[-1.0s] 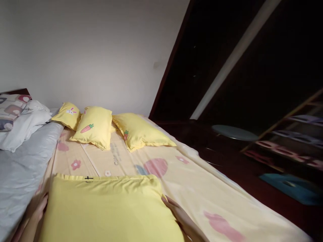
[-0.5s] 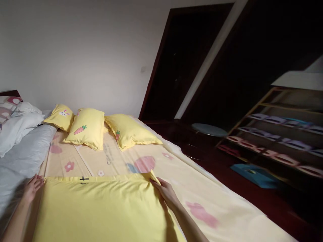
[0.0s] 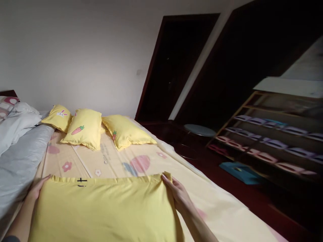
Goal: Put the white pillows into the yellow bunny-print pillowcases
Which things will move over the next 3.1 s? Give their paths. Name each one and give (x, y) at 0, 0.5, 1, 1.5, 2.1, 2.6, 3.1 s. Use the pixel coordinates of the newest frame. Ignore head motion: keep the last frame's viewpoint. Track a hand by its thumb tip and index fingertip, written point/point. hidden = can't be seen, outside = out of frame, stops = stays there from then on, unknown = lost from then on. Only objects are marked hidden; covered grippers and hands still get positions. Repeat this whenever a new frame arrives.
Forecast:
large pillow in yellow pillowcase: (105, 211) (105, 218) (94, 214) (93, 220) (92, 216) (94, 227) (94, 212)
right hand: (157, 175)/(156, 176) (164, 175)/(162, 175) (144, 159)/(146, 158) (122, 192)/(123, 183) (107, 207)/(109, 193) (147, 224)/(147, 211) (112, 184)/(112, 178)

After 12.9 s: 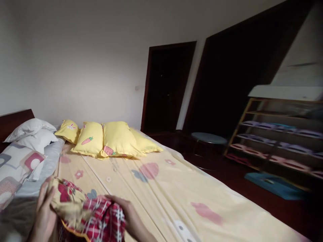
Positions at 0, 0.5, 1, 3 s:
red plaid pillowcase with puppy print: (88, 215) (88, 207) (90, 217) (112, 198)
left hand: (56, 187)/(52, 179) (54, 198)/(56, 192) (77, 216)/(76, 226) (55, 170)/(55, 172)
right hand: (111, 213)/(103, 200) (139, 187)/(133, 184) (106, 225)/(98, 199) (173, 163)/(176, 168)

